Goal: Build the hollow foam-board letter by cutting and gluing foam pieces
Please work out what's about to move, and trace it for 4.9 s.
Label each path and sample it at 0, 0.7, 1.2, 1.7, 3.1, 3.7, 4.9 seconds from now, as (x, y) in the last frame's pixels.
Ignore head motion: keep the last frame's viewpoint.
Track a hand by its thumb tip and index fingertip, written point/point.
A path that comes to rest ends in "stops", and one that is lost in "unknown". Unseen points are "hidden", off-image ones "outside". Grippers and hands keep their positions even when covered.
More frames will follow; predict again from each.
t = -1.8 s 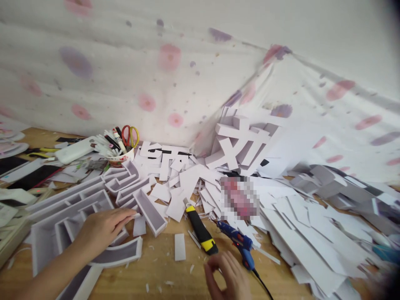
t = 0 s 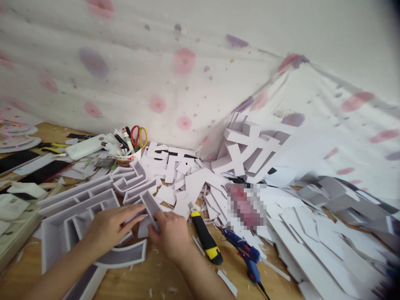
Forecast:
large hollow foam-board letter: (100, 225) (100, 247) (111, 260) (115, 266) (119, 246) stops
left hand: (139, 217)/(145, 207) (129, 228)/(137, 212) (128, 251)/(135, 227) (126, 231)/(134, 216) (150, 209)/(149, 204) (149, 209)/(150, 203) (148, 208)/(146, 208)
right hand: (152, 225)/(154, 223) (165, 222)/(163, 224) (163, 217)/(160, 216) (155, 208)/(150, 207) (148, 222)/(148, 222) stops

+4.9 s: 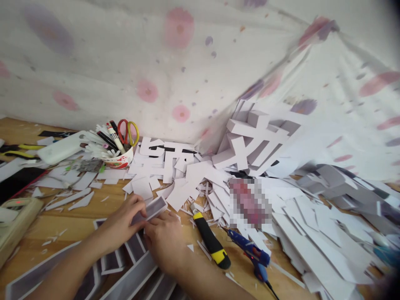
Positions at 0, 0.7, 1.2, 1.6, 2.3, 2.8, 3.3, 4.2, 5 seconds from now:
right hand: (145, 233)/(145, 237) (146, 235)/(146, 239) (169, 223)/(163, 223) (173, 226)/(168, 223) (163, 228)/(161, 232) (146, 235)/(147, 235) (147, 232)/(148, 238) (148, 235)/(148, 237) (203, 242)/(197, 229)

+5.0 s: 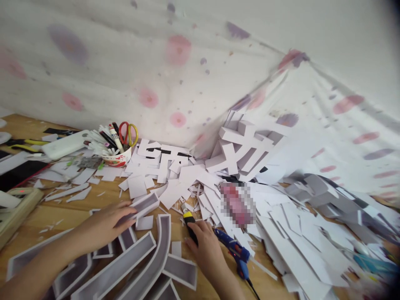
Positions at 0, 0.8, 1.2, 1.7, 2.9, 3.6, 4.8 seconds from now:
small rectangular white foam strip: (177, 249) (177, 249) (179, 253) (155, 218) (148, 216) stops
right hand: (191, 238)/(186, 226) (185, 256)/(177, 247) (194, 249)/(182, 244) (167, 217)/(161, 216) (158, 218)/(152, 214) (154, 212)/(153, 219) (155, 213)/(153, 219)

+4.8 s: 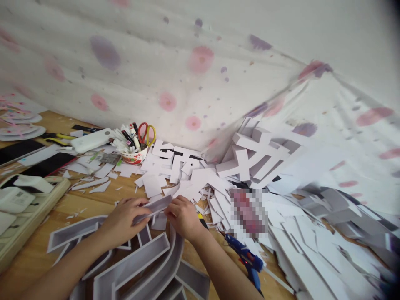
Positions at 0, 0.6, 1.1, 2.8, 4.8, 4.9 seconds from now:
blue hot glue gun: (246, 254) (246, 254) (246, 254) (241, 226) (219, 222) (220, 219)
small rectangular white foam strip: (159, 211) (159, 211) (163, 209) (177, 202) (181, 193) (181, 193)
left hand: (148, 216)/(152, 215) (145, 217)/(152, 214) (159, 212)/(164, 209) (175, 199)/(169, 200) (173, 199)/(171, 194) unknown
right hand: (168, 211)/(167, 217) (168, 211)/(166, 218) (170, 211)/(164, 214) (233, 229)/(222, 234) (209, 225)/(204, 224) (209, 222)/(205, 221)

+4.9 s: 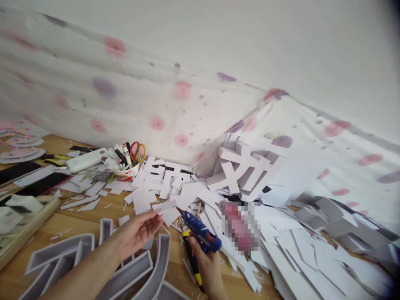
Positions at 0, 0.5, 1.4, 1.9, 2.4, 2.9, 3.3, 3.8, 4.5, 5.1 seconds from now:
blue hot glue gun: (202, 232) (203, 231) (201, 231) (198, 234) (196, 235) (194, 237) (192, 237) (189, 238) (193, 238) (210, 243)
right hand: (191, 237)/(190, 236) (191, 236)/(191, 243) (190, 236)/(191, 249) (187, 239)/(186, 239) (185, 240)/(185, 242) (183, 243)/(183, 238) (182, 244)/(182, 239) (180, 244)/(180, 246) (182, 245)/(182, 242) (200, 248)/(199, 248)

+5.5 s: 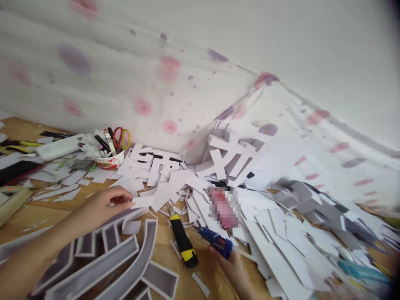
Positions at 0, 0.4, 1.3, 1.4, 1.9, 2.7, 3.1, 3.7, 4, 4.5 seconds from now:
large hollow foam-board letter: (100, 258) (100, 258) (100, 258) (100, 258) (100, 258) (94, 263) stops
small rectangular white foam strip: (143, 202) (138, 209) (137, 212) (135, 211) stops
left hand: (131, 207)/(129, 200) (129, 204)/(129, 207) (128, 214)/(133, 214) (128, 213)/(132, 215) (123, 205)/(129, 200) (127, 208)/(128, 200) (131, 210)/(129, 201) stops
right hand: (211, 245)/(210, 242) (209, 252)/(210, 241) (138, 215)/(139, 207) (136, 216)/(133, 209) (141, 217)/(138, 218) stops

